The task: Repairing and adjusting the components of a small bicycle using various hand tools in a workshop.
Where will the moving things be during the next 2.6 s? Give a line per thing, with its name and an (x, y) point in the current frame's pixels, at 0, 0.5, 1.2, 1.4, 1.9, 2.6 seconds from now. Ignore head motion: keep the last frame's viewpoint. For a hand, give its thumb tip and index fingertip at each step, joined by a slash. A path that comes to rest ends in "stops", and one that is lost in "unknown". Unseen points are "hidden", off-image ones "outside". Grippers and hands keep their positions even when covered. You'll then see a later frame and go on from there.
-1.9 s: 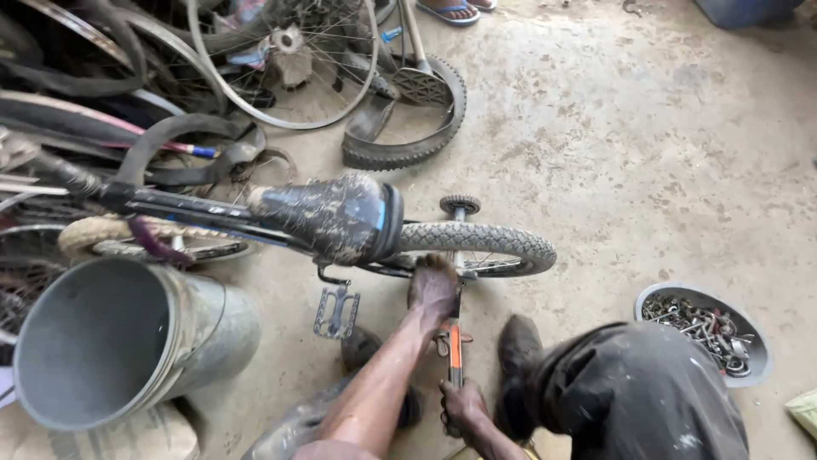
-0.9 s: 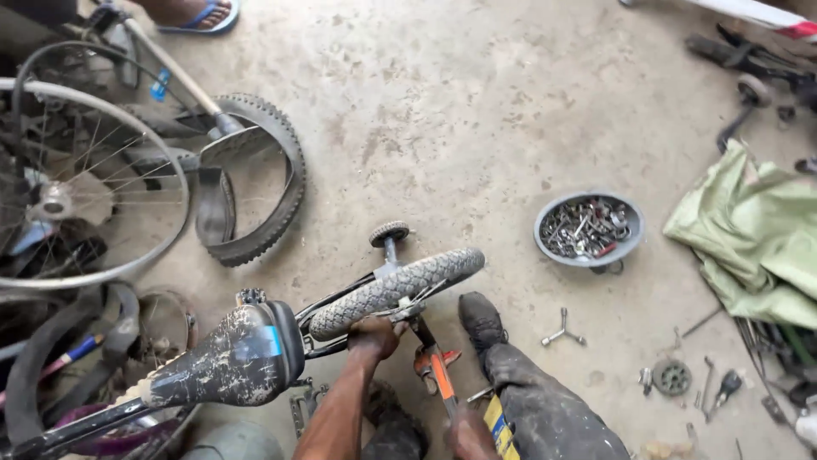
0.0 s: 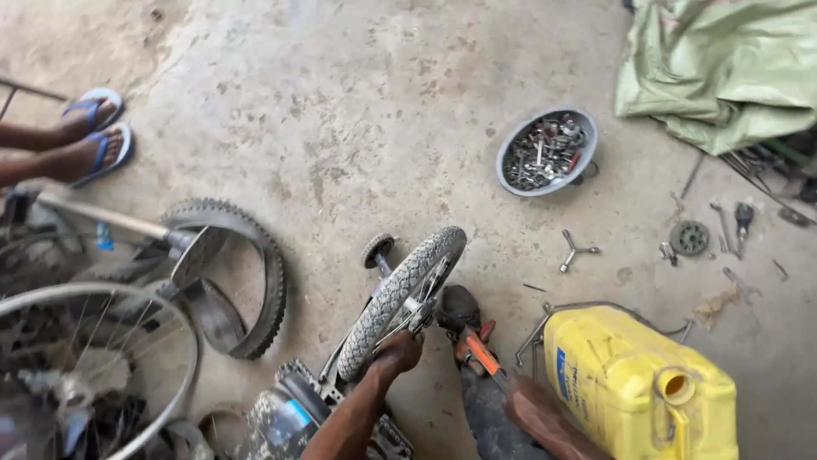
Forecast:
small black and blue bicycle: (319, 402) (331, 383) (338, 376) (338, 371) (343, 367) (331, 353)
orange pipe wrench: (481, 354) (495, 334) (497, 325) (491, 311) (493, 302) (480, 303)
left hand: (421, 331)/(405, 344) (421, 324)/(413, 325) (425, 321)/(415, 331) (423, 313)/(415, 324) (427, 312)/(416, 318) (414, 303)/(404, 311)
right hand: (513, 387)/(516, 384) (531, 377)/(530, 364) (531, 364)/(540, 364) (528, 346)/(531, 341) (528, 338)/(526, 317) (510, 347)/(512, 327)

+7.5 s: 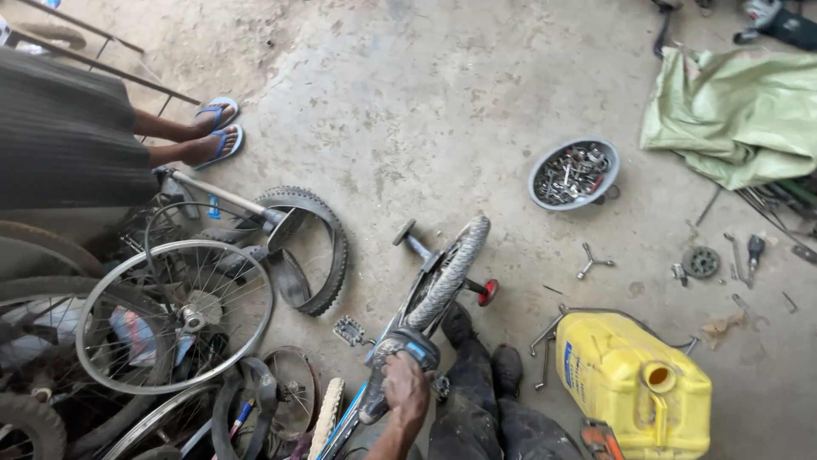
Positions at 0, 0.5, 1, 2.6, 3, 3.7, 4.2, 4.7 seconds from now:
small black and blue bicycle: (389, 358) (391, 352) (392, 352) (362, 351) (350, 334) stops
left hand: (435, 374)/(405, 366) (441, 355)/(414, 351) (413, 349)/(409, 356) (423, 365)/(410, 369) (505, 384)/(500, 379) (531, 398)/(525, 392) (557, 422)/(548, 415) (562, 441)/(551, 435)

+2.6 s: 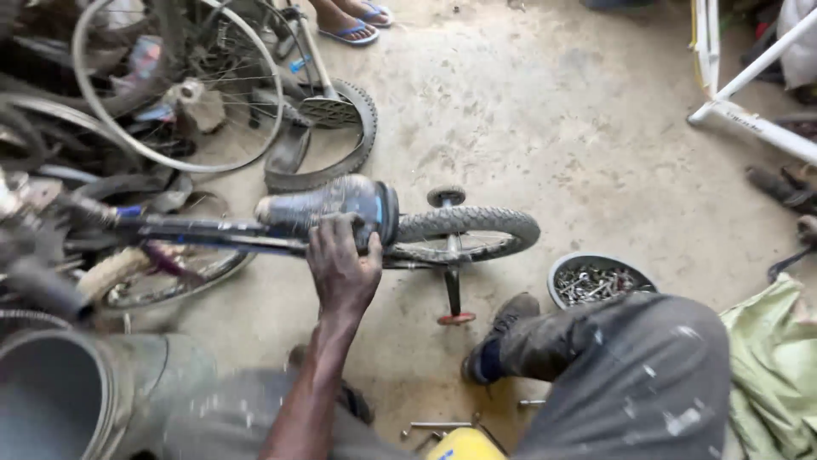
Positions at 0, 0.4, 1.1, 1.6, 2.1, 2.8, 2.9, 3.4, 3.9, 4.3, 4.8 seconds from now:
small black and blue bicycle: (287, 239) (293, 212) (293, 212) (293, 212) (293, 212) (279, 221) (278, 228) (280, 234) (277, 231) stops
left hand: (374, 235)/(358, 221) (429, 372)/(424, 365) (442, 418)/(436, 408) outside/(450, 455) outside (406, 314)/(400, 313) (411, 311)/(403, 306) (426, 312)/(411, 298) (434, 325)/(413, 318) stops

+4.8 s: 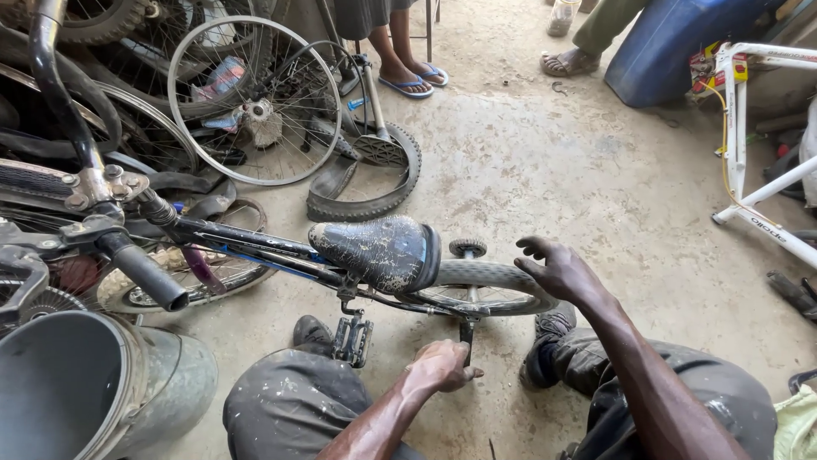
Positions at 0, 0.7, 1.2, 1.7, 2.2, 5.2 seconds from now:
small black and blue bicycle: (319, 268) (320, 266) (317, 270) (324, 271) (324, 270) (373, 251)
left hand: (482, 373)/(455, 367) (444, 366)/(434, 367) (420, 335)/(407, 332) (419, 334)/(407, 333) (428, 339)/(417, 335) unknown
right hand: (518, 260)/(520, 247) (533, 294)/(534, 257) (538, 303)/(538, 261) (542, 301)/(541, 264) (516, 297)/(517, 258) (544, 324)/(523, 291)

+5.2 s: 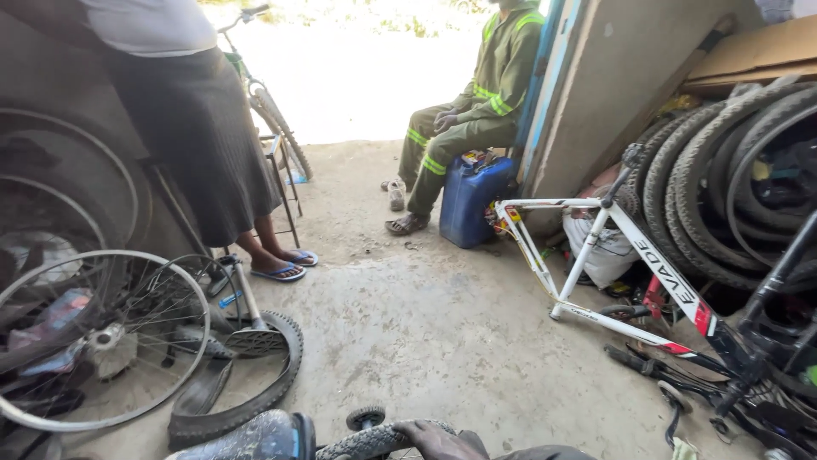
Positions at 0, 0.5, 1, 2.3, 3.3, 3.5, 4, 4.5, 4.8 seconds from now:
small black and blue bicycle: (243, 447) outside outside outside outside outside outside outside outside
right hand: outside/(388, 435) outside/(387, 452) outside outside outside outside outside outside outside

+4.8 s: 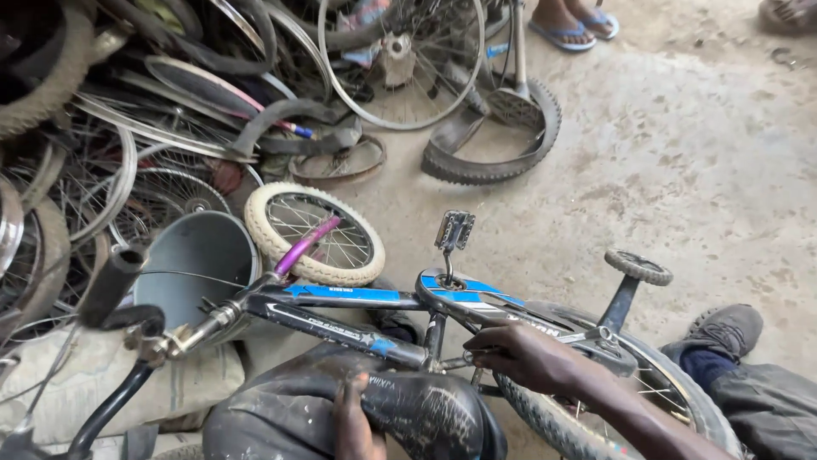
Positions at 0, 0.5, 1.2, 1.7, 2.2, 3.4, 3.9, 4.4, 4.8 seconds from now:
silver spanner: (470, 358) (481, 318) (458, 316) (468, 316) (444, 280) (437, 370) (441, 367) (452, 368) (461, 367)
left hand: (361, 383)/(369, 371) (349, 408)/(356, 400) (352, 394)/(356, 391) (352, 397)/(356, 391) (353, 387)/(359, 381) (368, 374)/(376, 379) (364, 374)/(372, 375) (358, 368)/(366, 368) (359, 364)/(368, 367)
right hand: (479, 362)/(469, 351) (439, 364)/(430, 363) (433, 371)/(427, 372) (466, 306)/(466, 316) (489, 302)/(478, 317) (447, 369)/(435, 370) (448, 365)/(437, 358) (452, 371)/(457, 360) (476, 361)/(488, 357)

